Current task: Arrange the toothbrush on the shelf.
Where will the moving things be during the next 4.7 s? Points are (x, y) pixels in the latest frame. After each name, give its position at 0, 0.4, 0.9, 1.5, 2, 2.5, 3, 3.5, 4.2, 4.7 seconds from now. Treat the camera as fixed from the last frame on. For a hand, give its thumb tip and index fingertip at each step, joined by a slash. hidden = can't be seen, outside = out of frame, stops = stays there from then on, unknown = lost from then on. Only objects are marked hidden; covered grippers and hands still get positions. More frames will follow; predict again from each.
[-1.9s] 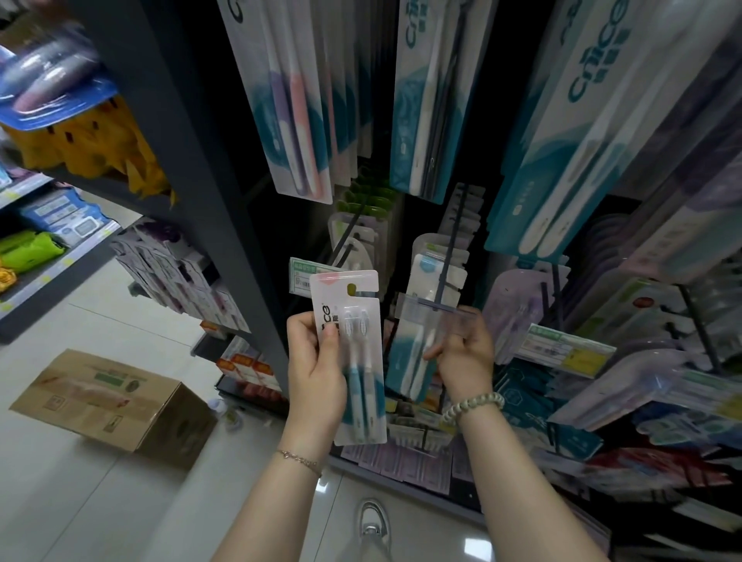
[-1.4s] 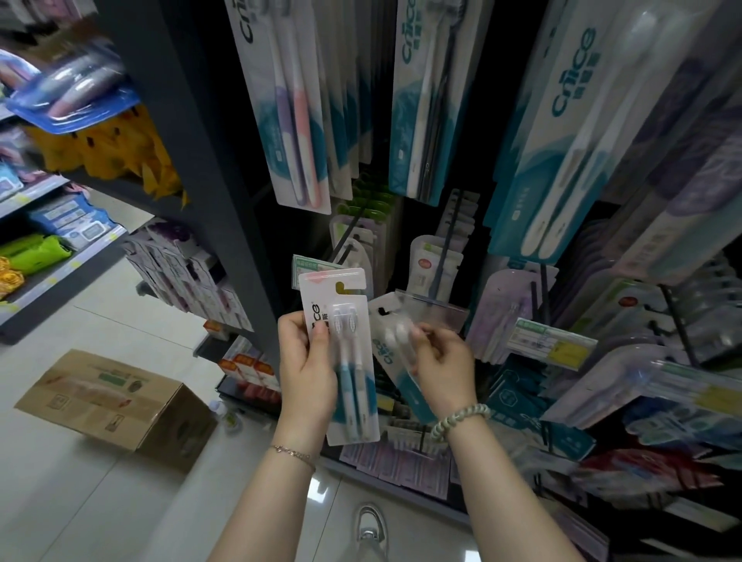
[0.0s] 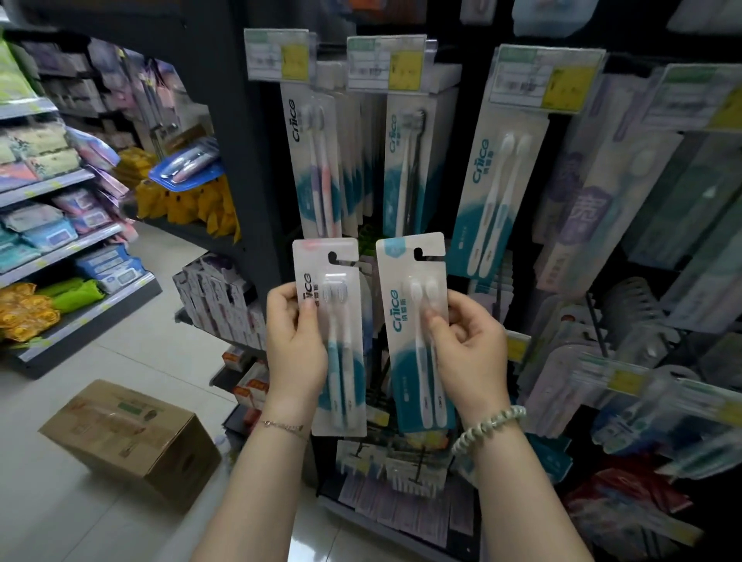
twin pack of blue and white toothbrushes: (334, 337) (317, 243) (316, 184) (326, 175) (307, 162) stops
twin pack of white toothbrushes: (416, 334) (400, 277) (390, 221) (408, 205) (476, 206) (511, 210) (494, 191) stops
left hand: (308, 295)/(311, 283) (280, 197)/(264, 175) (273, 127)/(260, 112) (308, 141)/(296, 130) (346, 159)/(333, 142) (338, 178)/(324, 159) (383, 212)/(386, 204) (414, 291)/(412, 284) (454, 390)/(455, 377) (506, 397)/(504, 384)
right hand: (425, 304)/(423, 295) (407, 248)/(408, 234) (397, 190)/(394, 181) (417, 164)/(423, 163) (491, 164)/(505, 149) (528, 159)/(540, 147) (533, 188)/(547, 187) (433, 292)/(435, 279) (475, 391)/(473, 377) (526, 414)/(523, 399)

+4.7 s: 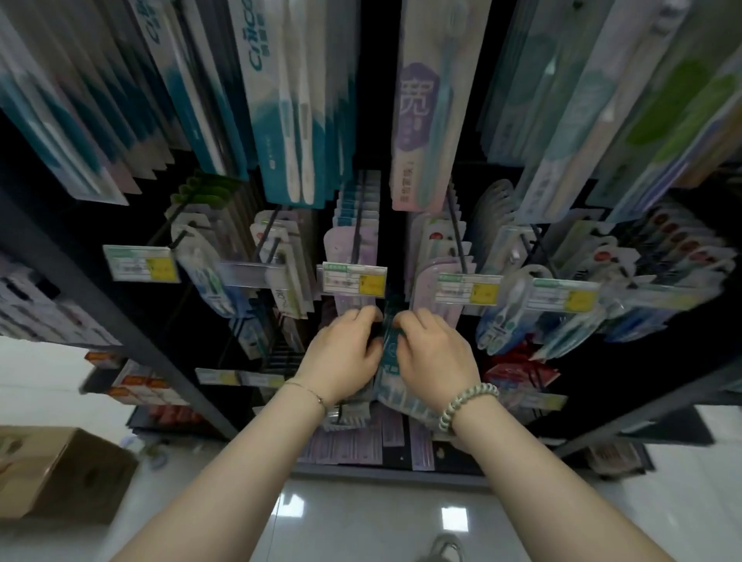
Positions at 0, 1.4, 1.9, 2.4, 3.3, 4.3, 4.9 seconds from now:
lilac toothbrush pack: (350, 255) hidden hidden (347, 297) (351, 326) (360, 344) (382, 340)
mint green toothbrush pack: hidden hidden hidden hidden hidden (483, 309) (480, 339)
right hand: (404, 347)/(399, 333) (473, 325)/(471, 310) (470, 302)/(462, 284) (453, 276)/(460, 270) (450, 282)/(448, 271) (450, 277)/(440, 265) (482, 306)/(480, 295)

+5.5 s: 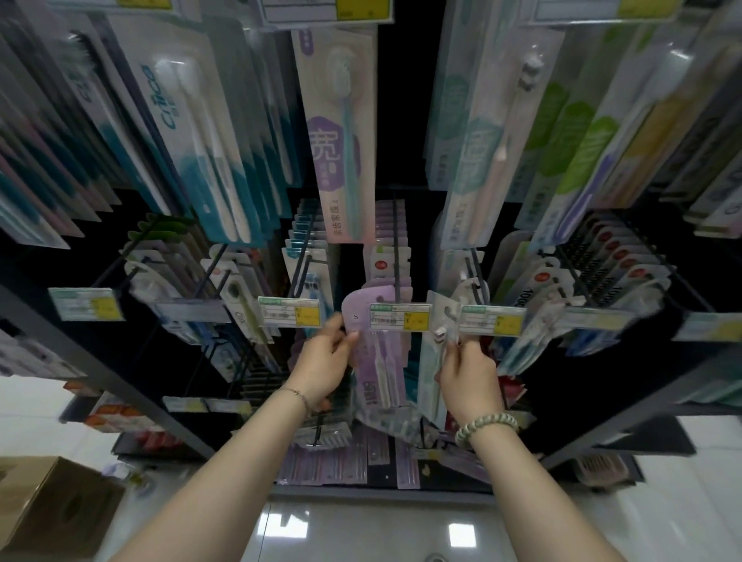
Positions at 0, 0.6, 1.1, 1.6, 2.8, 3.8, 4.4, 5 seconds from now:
lilac toothbrush pack: (376, 350) (385, 342) stops
mint green toothbrush pack: (436, 359) (444, 366) (451, 355) (451, 357) (441, 355) (443, 369) (440, 385) (426, 422)
white Gudiao toothbrush pack: (386, 264) (386, 264) (386, 264) (386, 264) (385, 259) (360, 266) (337, 336) (328, 398)
left hand: (355, 330)/(363, 314) (361, 328)/(375, 314) (365, 326)/(373, 315) (338, 317)/(342, 310) (377, 296)/(372, 289) (347, 291)/(345, 298) (320, 328)/(322, 339) (320, 381)/(324, 386)
right hand: (450, 339)/(452, 358) (462, 345)/(457, 357) (473, 340)/(463, 362) (469, 338)/(463, 363) (454, 336)/(455, 362) (459, 350)/(456, 363) (455, 361)/(452, 375) (443, 396)/(436, 410)

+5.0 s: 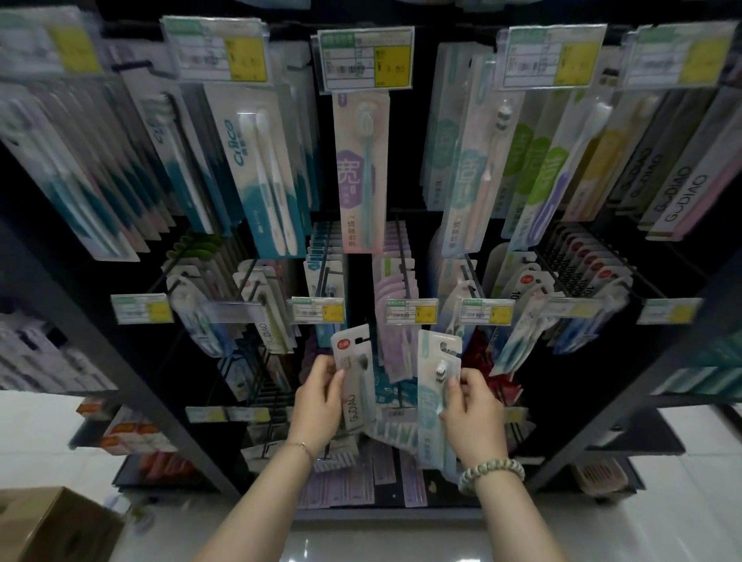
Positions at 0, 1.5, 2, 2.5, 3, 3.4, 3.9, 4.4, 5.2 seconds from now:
mint green toothbrush pack: (437, 400) (482, 222) (496, 191) (482, 165) stops
white Gudiao toothbrush pack: (355, 378) (410, 229) (406, 220) (420, 222) (408, 254) (411, 309) (432, 332) (464, 340) (461, 331)
left hand: (342, 371)/(347, 375) (392, 207)/(396, 189) (387, 195)/(395, 175) (400, 195)/(407, 175) (389, 228)/(397, 213) (395, 289)/(402, 276) (414, 316)/(420, 305) (442, 332)/(449, 320) (438, 323)/(442, 313)
right hand: (451, 378)/(445, 389) (504, 173)/(495, 178) (525, 122)/(517, 124) (515, 133)/(510, 144) (463, 201)/(468, 199) (458, 278)/(463, 279) (461, 324)/(465, 327) (485, 331)/(489, 339) (474, 282)/(467, 276)

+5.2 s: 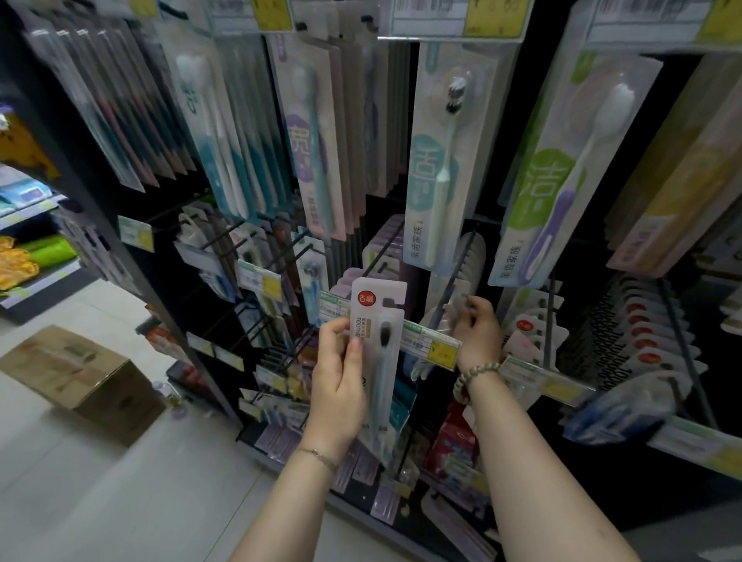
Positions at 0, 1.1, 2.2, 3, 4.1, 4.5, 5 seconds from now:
white Gudiao toothbrush pack: (378, 353) (384, 349) (389, 366) (483, 346) outside outside outside
pale pink toothbrush pack: (457, 315) (446, 353) (465, 415) (556, 409) outside outside outside
left hand: (356, 335)/(364, 326) (363, 332)/(371, 320) (374, 343)/(381, 330) (461, 318)/(476, 297) outside outside outside
right hand: (469, 309)/(468, 300) (447, 320)/(445, 324) (476, 398)/(472, 419) (609, 372)/(580, 371) outside outside outside

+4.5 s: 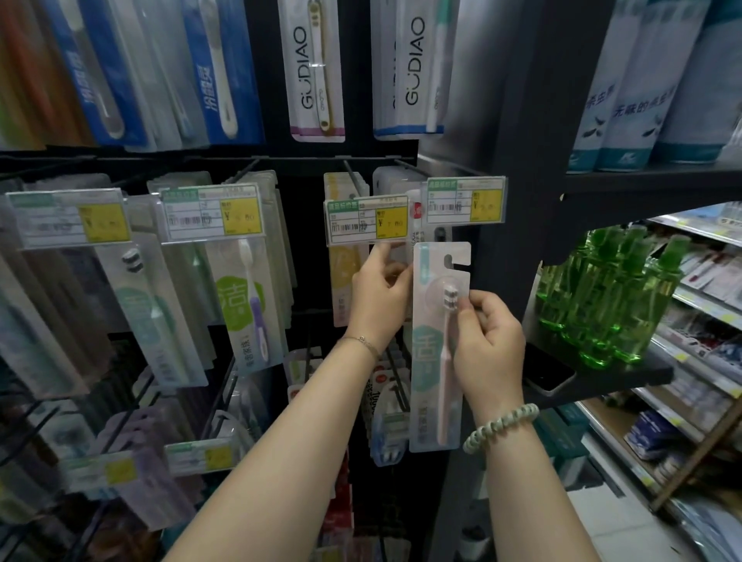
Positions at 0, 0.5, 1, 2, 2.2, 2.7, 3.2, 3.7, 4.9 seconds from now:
white Gudiao toothbrush pack: (406, 255) (394, 297) stops
pale pink toothbrush pack: (438, 345) (432, 357) (405, 357) (184, 363) (125, 367) (80, 347) (143, 317) (165, 311) (158, 295)
left hand: (415, 264)/(415, 246) (399, 288)/(397, 262) (371, 298)/(376, 289) (142, 360)/(144, 340) (67, 359)/(68, 340) (25, 348)/outside (92, 318)/(77, 272) (118, 322)/(111, 289) (248, 475)/(241, 460)
right hand: (463, 297)/(448, 303) (455, 307)/(440, 316) (423, 307)/(410, 315) (195, 329)/(180, 334) (130, 348)/(115, 357) (86, 332)/(65, 353) (145, 297)/(132, 305) (164, 301)/(161, 313) (273, 465)/(287, 454)

